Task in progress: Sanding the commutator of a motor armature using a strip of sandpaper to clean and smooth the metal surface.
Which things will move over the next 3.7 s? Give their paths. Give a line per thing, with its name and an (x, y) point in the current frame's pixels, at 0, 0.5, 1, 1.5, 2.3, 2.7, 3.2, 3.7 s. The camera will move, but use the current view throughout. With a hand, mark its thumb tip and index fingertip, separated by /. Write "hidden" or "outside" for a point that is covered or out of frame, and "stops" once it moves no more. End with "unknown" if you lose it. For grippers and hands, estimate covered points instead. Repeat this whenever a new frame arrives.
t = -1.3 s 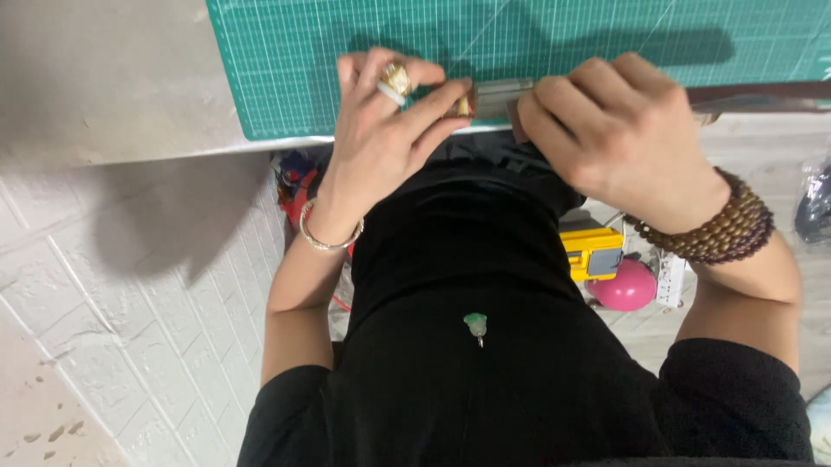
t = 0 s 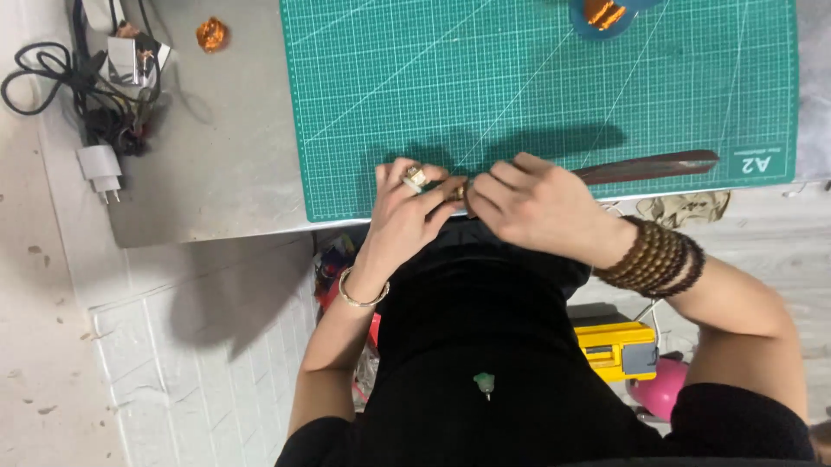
motor armature: (464, 193) (461, 199) (474, 195) (485, 193) (465, 183) (463, 184) (465, 186) (471, 185)
brown sandpaper strip: (626, 169) (616, 170) (633, 170) (666, 170) (666, 210) (590, 193) (499, 172) (516, 169)
left hand: (461, 206)/(460, 189) (462, 206)/(458, 191) (462, 208)/(456, 193) (467, 206)/(459, 185) (446, 189)/(442, 172) (450, 198)/(437, 178) (471, 204)/(454, 170) (475, 203)/(456, 174)
right hand: (474, 192)/(496, 209) (474, 193)/(492, 205) (490, 189)/(509, 202) (512, 187)/(530, 190) (528, 181)/(538, 186) (506, 192)/(519, 193) (483, 170)/(482, 154) (501, 157)/(496, 147)

